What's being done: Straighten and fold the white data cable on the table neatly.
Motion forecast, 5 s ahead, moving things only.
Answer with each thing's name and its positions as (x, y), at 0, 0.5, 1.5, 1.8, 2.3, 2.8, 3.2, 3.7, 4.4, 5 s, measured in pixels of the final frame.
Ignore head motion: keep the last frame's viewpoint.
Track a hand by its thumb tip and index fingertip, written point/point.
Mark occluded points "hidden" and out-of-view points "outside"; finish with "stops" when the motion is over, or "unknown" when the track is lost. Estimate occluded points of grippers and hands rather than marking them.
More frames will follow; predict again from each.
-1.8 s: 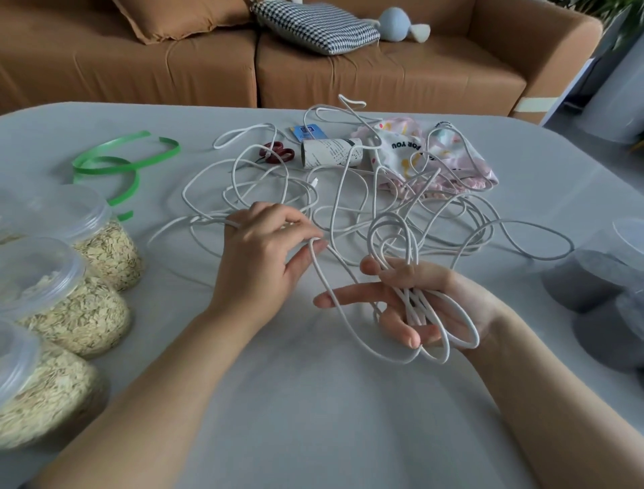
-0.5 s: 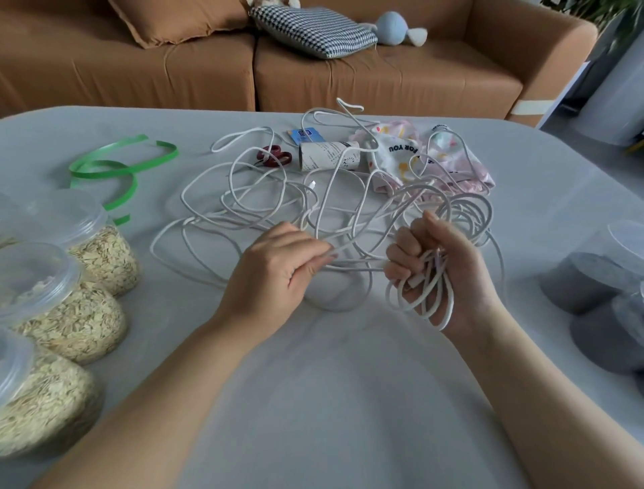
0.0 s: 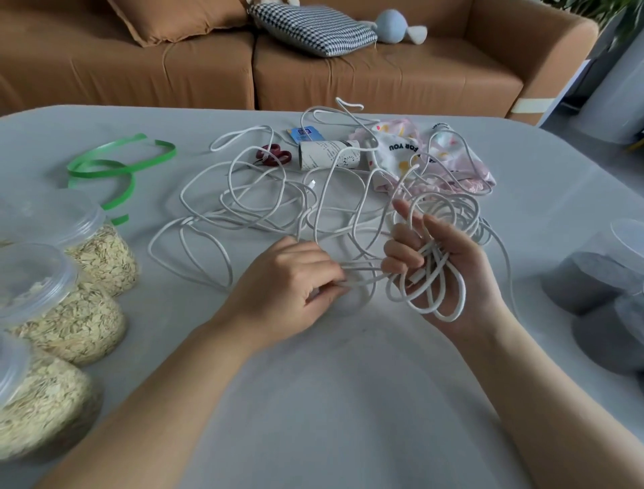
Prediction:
white data cable: (423, 252) (410, 260) (420, 255) (424, 253) (416, 252) (412, 261) (399, 265) (424, 259) (418, 258) (428, 264)
left hand: (345, 278)/(335, 285) (309, 229)/(312, 232) (306, 230)/(306, 237) (302, 227)/(299, 235) (351, 273)/(338, 283) (323, 246)/(299, 246) (329, 260)/(325, 255) (318, 236)/(319, 247) (335, 259)/(331, 267) (304, 244)/(313, 241)
right hand: (412, 216)/(392, 207) (383, 263)/(371, 267) (414, 222)/(421, 213) (407, 229)/(406, 217) (406, 218)/(402, 233) (380, 247)/(388, 261) (375, 271)/(363, 285) (401, 236)/(400, 228) (394, 253)/(403, 239) (409, 261)/(401, 240)

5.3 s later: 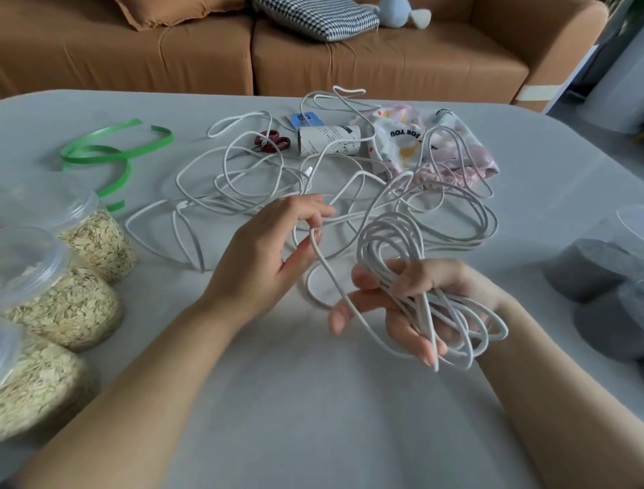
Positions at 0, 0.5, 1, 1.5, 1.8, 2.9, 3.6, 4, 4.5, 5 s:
white data cable: (402, 260) (406, 261) (413, 259) (405, 249) (429, 244) (414, 247) (391, 260) (384, 264) (376, 268) (442, 243)
left hand: (312, 231)/(318, 224) (334, 240)/(333, 235) (319, 219)/(323, 213) (300, 214)/(307, 209) (298, 214)/(293, 194) (352, 259)/(354, 285) (280, 199)/(248, 142) (333, 224)/(331, 208) (293, 198)/(292, 172) (277, 188)/(281, 194)
right hand: (386, 295)/(371, 281) (380, 292)/(367, 288) (390, 284)/(370, 281) (378, 245)/(367, 260) (421, 199)/(426, 224) (391, 215)/(399, 220) (353, 284)/(370, 296) (344, 290)/(363, 295) (338, 299)/(362, 310) (429, 208)/(439, 237)

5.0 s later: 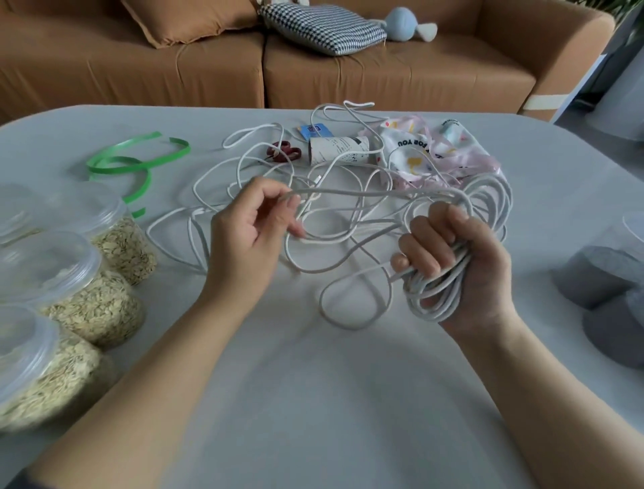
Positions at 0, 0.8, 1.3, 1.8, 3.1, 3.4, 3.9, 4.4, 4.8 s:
white data cable: (448, 247) (443, 246) (463, 230) (456, 238) (424, 241) (416, 242) (449, 246) (423, 272) (396, 283)
left hand: (291, 195)/(294, 202) (347, 236)/(342, 245) (324, 232)/(315, 226) (306, 194)/(274, 216) (337, 227)/(326, 239) (352, 239)/(335, 249) (348, 259)/(346, 257) (298, 202)/(300, 210) (327, 219)/(325, 210)
right hand: (435, 214)/(445, 241) (412, 230)/(398, 217) (464, 196)/(464, 197) (422, 222)/(424, 223) (394, 234)/(388, 222) (378, 247)/(378, 229) (418, 203)/(415, 217) (395, 257)/(387, 270) (368, 292)/(360, 297)

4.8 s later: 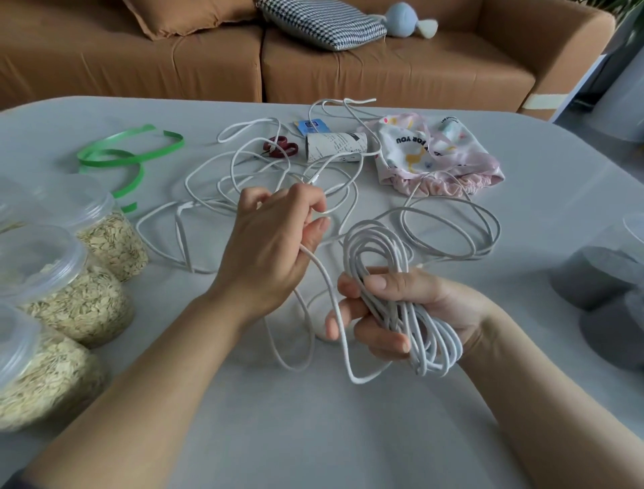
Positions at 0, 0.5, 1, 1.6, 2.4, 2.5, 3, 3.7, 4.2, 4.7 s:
white data cable: (392, 282) (440, 255) (421, 251) (421, 244) (425, 245) (434, 241) (447, 231) (424, 238) (415, 239) (379, 260)
left hand: (323, 215)/(321, 206) (306, 214)/(303, 219) (330, 228)/(319, 239) (338, 265)/(329, 267) (347, 263)/(345, 262) (345, 267)/(339, 273) (346, 263)/(337, 232) (309, 213)/(311, 224) (320, 211)/(321, 217) (331, 225)/(326, 217)
right hand: (363, 291)/(355, 297) (412, 232)/(428, 238) (385, 240)/(393, 242) (396, 244)/(392, 220) (407, 221)/(415, 235) (418, 217)/(433, 231) (431, 214)/(440, 226) (408, 228)/(392, 201) (382, 234)/(370, 227) (350, 284)/(352, 277)

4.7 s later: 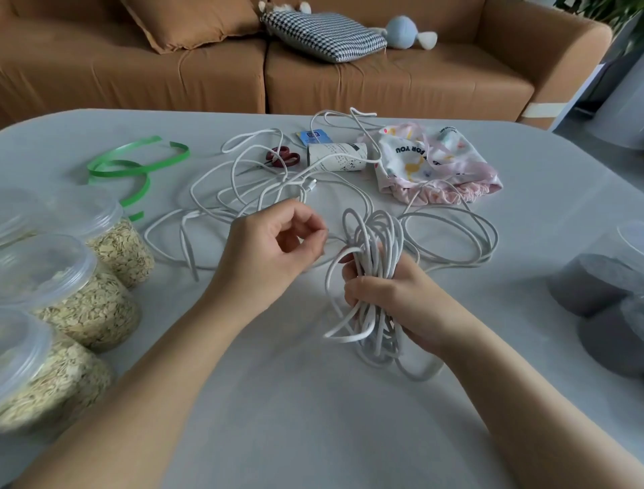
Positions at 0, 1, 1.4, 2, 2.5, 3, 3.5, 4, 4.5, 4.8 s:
white data cable: (377, 267) (376, 281) (390, 271) (425, 257) (418, 272) (379, 302) (386, 292) (444, 253) (429, 251) (419, 254)
left hand: (330, 234)/(325, 226) (333, 231)/(329, 232) (320, 233)/(321, 202) (344, 271)/(327, 279) (318, 254)/(305, 259) (319, 248)/(318, 242) (284, 219)/(286, 222) (255, 201)/(253, 207) (246, 195)/(249, 202) (323, 236)/(315, 242)
right hand: (349, 291)/(351, 284) (361, 310)/(320, 286) (351, 287)/(369, 274) (395, 264)/(420, 250) (400, 282)/(385, 259) (349, 330)/(350, 312) (348, 322)/(356, 301) (423, 224)/(442, 227) (405, 254)/(419, 239) (392, 265)/(405, 248)

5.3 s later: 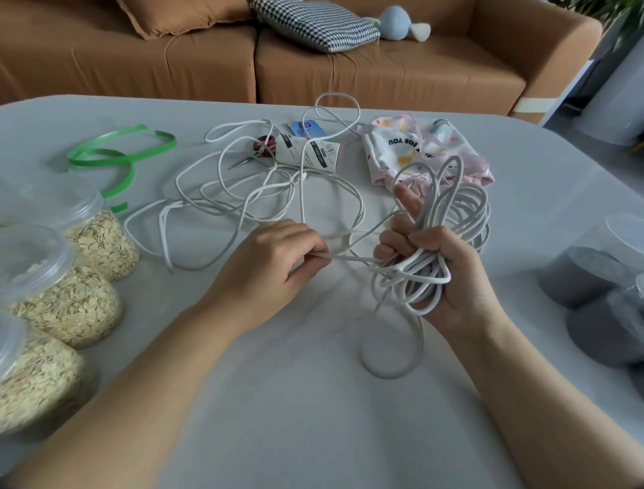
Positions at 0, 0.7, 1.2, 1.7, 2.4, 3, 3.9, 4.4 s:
white data cable: (428, 242) (394, 294) (416, 255) (430, 241) (413, 247) (420, 246) (331, 241) (327, 244)
left hand: (326, 250)/(315, 257) (299, 219)/(308, 223) (267, 201)/(266, 210) (276, 201)/(272, 213) (329, 238)/(316, 251) (326, 261)/(322, 261) (317, 250)/(313, 193) (324, 249)/(323, 232)
right hand: (406, 249)/(388, 190) (377, 328)/(368, 299) (386, 257)/(403, 262) (403, 230)/(420, 241) (395, 246)/(389, 211) (396, 245)/(375, 203) (338, 256)/(352, 240) (375, 261)/(357, 240)

